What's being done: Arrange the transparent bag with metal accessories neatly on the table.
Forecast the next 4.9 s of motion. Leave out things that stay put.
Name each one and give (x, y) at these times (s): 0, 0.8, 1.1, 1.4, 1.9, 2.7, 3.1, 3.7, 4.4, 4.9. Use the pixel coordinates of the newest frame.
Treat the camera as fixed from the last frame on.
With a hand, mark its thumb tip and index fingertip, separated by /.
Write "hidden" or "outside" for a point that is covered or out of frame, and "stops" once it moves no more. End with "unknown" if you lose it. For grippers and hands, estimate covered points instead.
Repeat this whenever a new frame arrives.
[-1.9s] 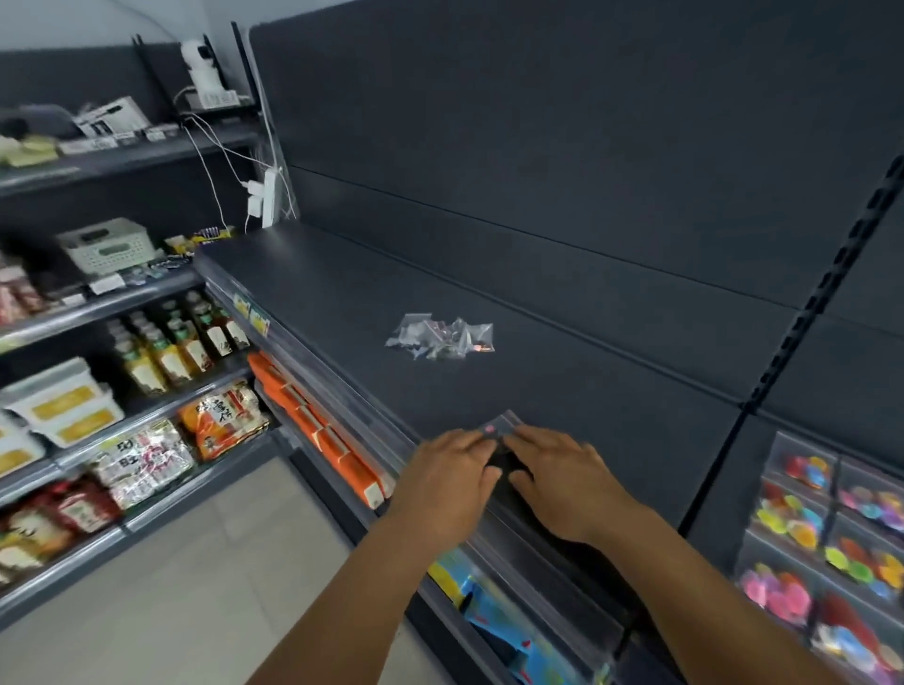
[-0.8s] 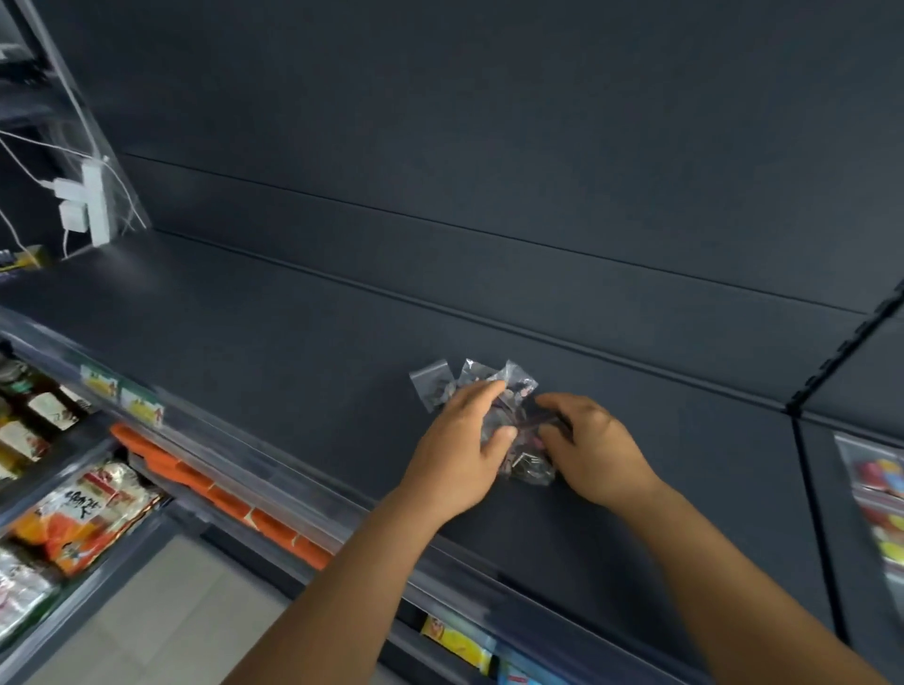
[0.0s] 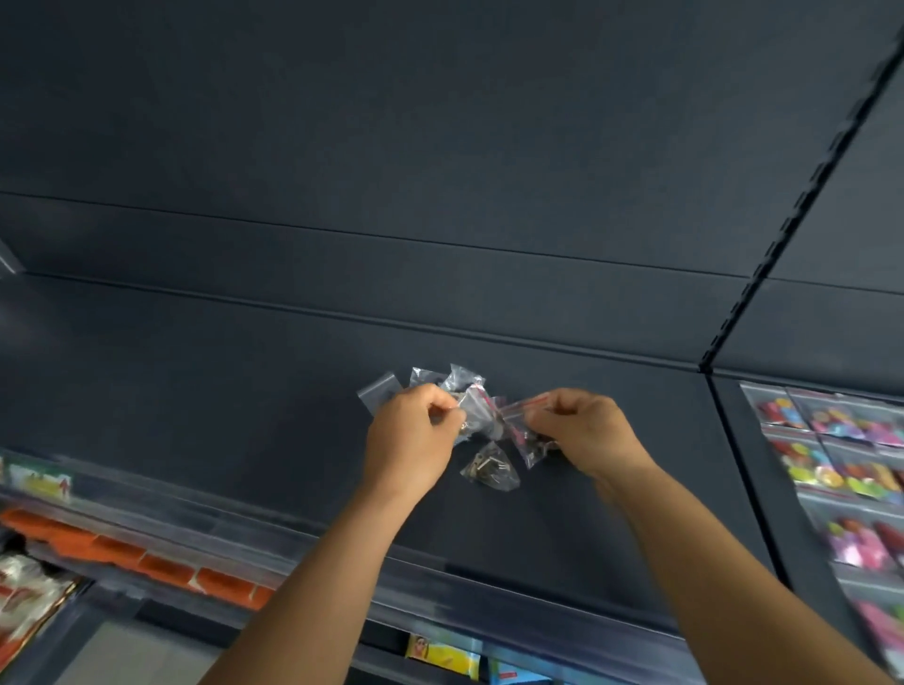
small clear zip bag with dark metal parts: (476, 411) (865, 454) outside outside hidden outside outside outside outside outside
small clear zip bag with dark and reddish parts: (527, 429) outside outside outside hidden outside outside outside outside outside
left hand: (455, 407)/(457, 408) (855, 444)/(883, 450) outside outside outside outside outside outside outside outside
right hand: (528, 419)/(523, 419) outside outside outside unknown

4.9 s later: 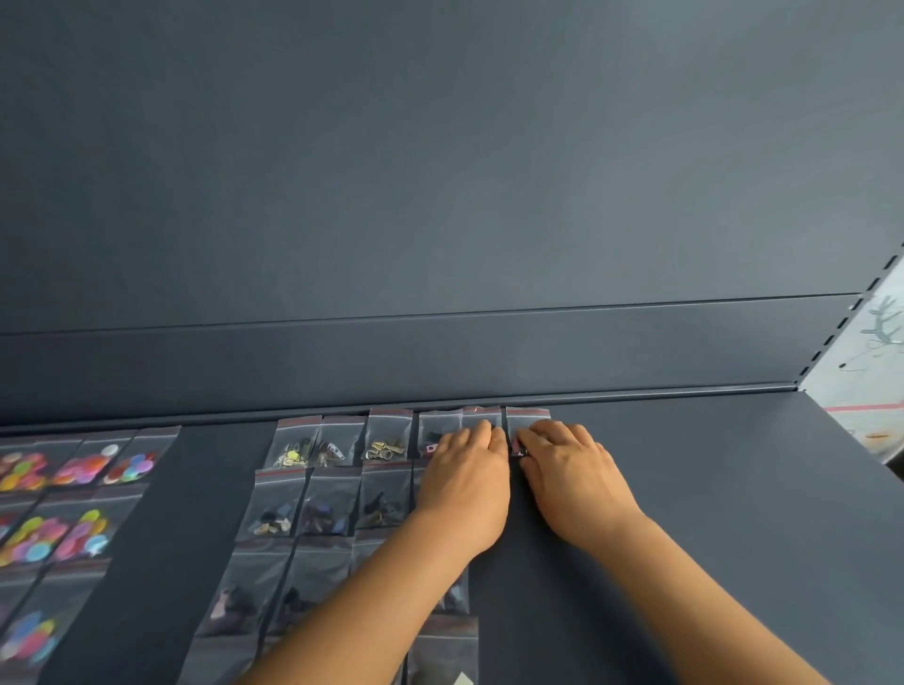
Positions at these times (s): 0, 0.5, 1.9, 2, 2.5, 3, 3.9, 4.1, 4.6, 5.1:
small clear zip bag with dark and reddish parts: (525, 427) (510, 438) stops
left hand: (493, 465)/(499, 413) (462, 461)/(447, 396) outside outside outside outside outside outside outside outside
right hand: (521, 448)/(512, 434) (472, 458)/(478, 403) outside outside outside outside outside outside outside outside

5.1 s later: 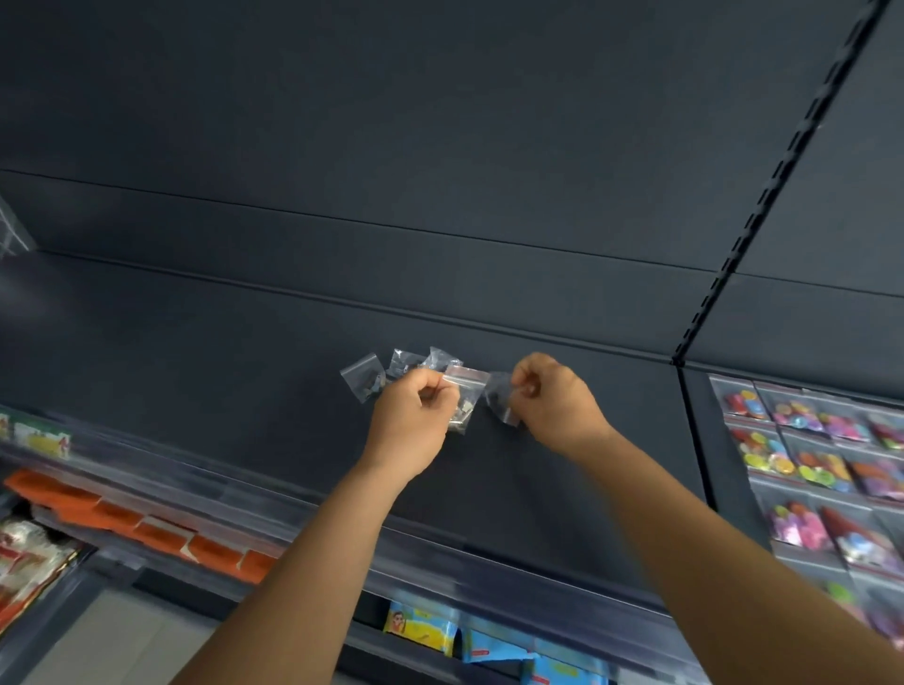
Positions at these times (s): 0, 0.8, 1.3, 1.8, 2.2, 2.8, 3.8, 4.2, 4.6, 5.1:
small clear zip bag with brass-colored clips: (462, 397) outside outside outside outside outside outside outside outside outside
small clear zip bag with black metal pieces: (501, 398) outside hidden hidden outside outside outside outside outside outside
left hand: (450, 385)/(457, 391) outside outside outside outside outside outside outside outside outside
right hand: (526, 389)/(515, 386) outside outside unknown

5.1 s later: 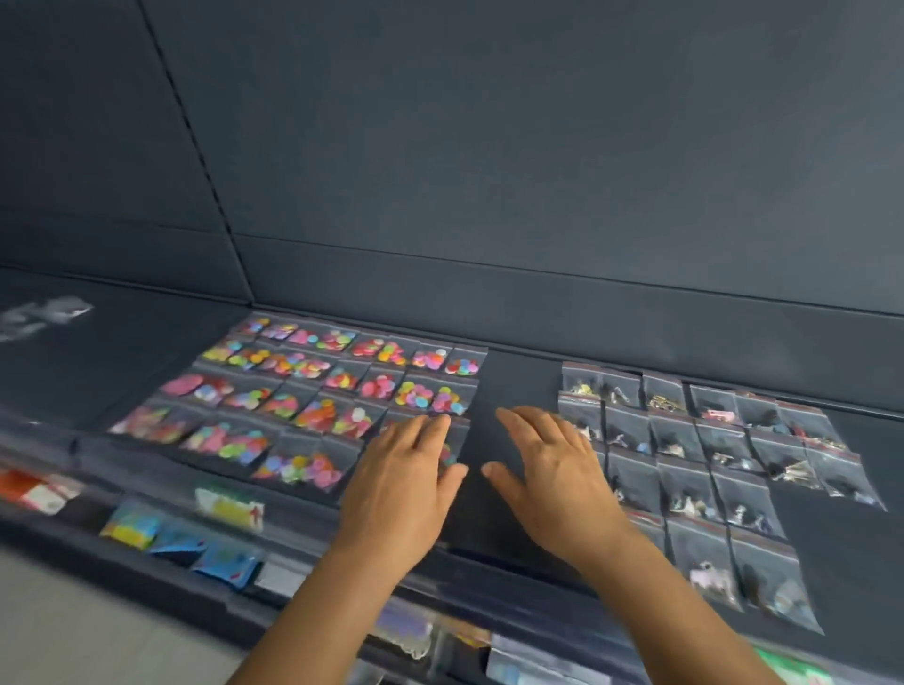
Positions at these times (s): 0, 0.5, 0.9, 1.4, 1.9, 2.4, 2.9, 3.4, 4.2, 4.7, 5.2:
small clear zip bag with silver metal parts: hidden (11, 332) (11, 332) (11, 332) (11, 332) (9, 315) (41, 294) (109, 315) (286, 493) (566, 554) (794, 517)
small clear zip bag with pink and dark clips: (65, 308) (65, 308) (65, 308) (65, 308) (65, 308) (55, 309) (34, 295) (87, 319) (211, 567) (563, 684) (806, 563)
left hand: (465, 449)/(446, 393) (108, 482)/(95, 420) outside outside outside outside/(3, 314) (41, 297)/(49, 291) (103, 320)/(115, 326) (275, 509)/(277, 512) (558, 573)/(549, 564) (834, 557)/(808, 540)
right hand: (482, 456)/(495, 396) (136, 485)/(173, 421) outside/(22, 410) outside (25, 319)/(47, 289) (54, 312)/(57, 307) (50, 301)/(43, 295) (106, 329)/(103, 314) (266, 527)/(265, 522) (617, 674)/(595, 671) (825, 538)/(812, 549)

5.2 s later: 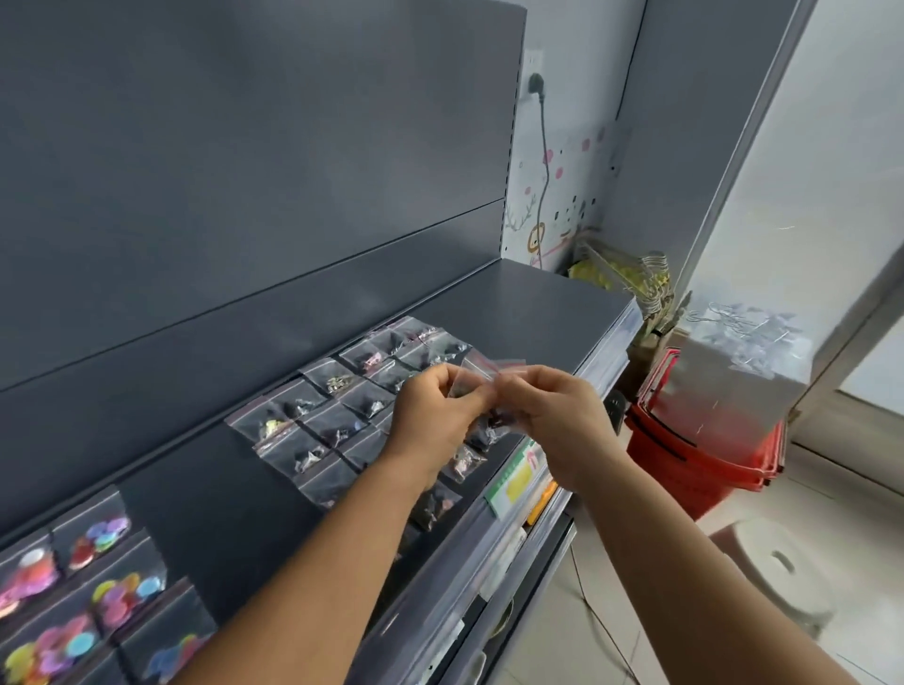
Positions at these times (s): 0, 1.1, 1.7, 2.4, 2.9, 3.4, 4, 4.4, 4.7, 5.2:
small clear zip bag with silver metal parts: (475, 381) (464, 352) (459, 377) (461, 371) (455, 382) stops
small clear zip bag with pink and dark clips: (504, 398) (486, 354) (483, 365) stops
left hand: (504, 384)/(487, 387) (450, 352)/(454, 348) (456, 387)/(455, 382) (473, 371)/(458, 378) (459, 382)/(420, 352) outside/(158, 661) unknown
right hand: (494, 378)/(494, 389) (488, 332)/(488, 346) (486, 370)/(483, 368) (479, 368)/(485, 371) (464, 386)/(438, 353) (287, 656)/(223, 579) unknown

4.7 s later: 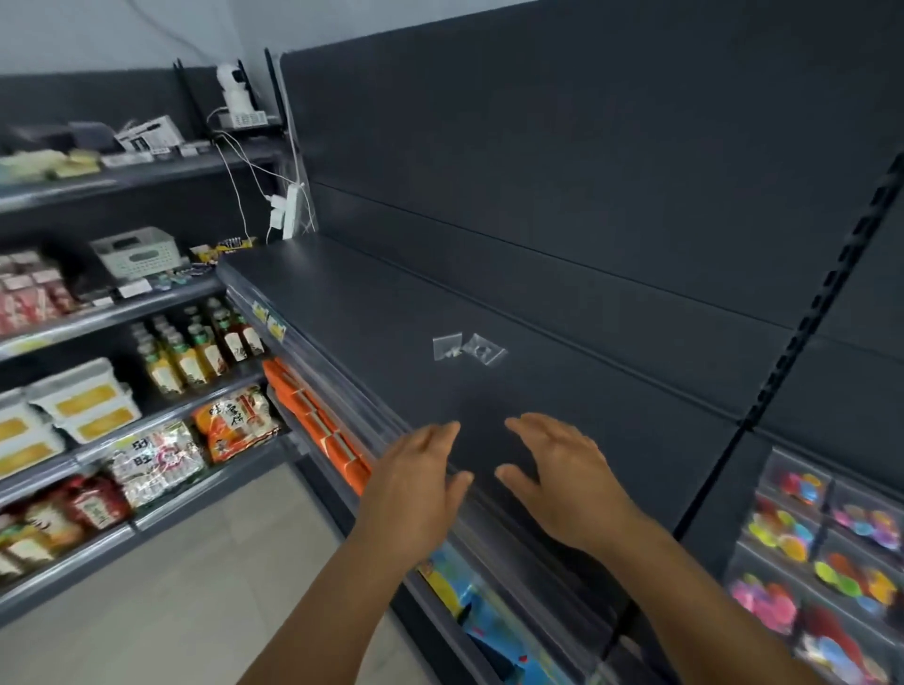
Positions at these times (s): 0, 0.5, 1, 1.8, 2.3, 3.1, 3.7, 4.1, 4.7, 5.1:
small clear zip bag with pale metal fittings: (448, 346) (448, 346) (457, 360) (485, 348) (642, 420) hidden hidden hidden hidden hidden
small clear zip bag with dark metal fittings: (484, 349) (484, 349) (485, 363) (506, 347) (680, 444) hidden hidden hidden hidden hidden
left hand: (473, 458)/(457, 401) (453, 363)/(450, 331) (448, 343)/(448, 335) (478, 348)/(480, 342) (648, 406)/(644, 424) unknown
right hand: (496, 461)/(507, 406) (471, 371)/(481, 333) (490, 351)/(498, 350) (511, 340)/(504, 334) (697, 423)/(681, 421) unknown

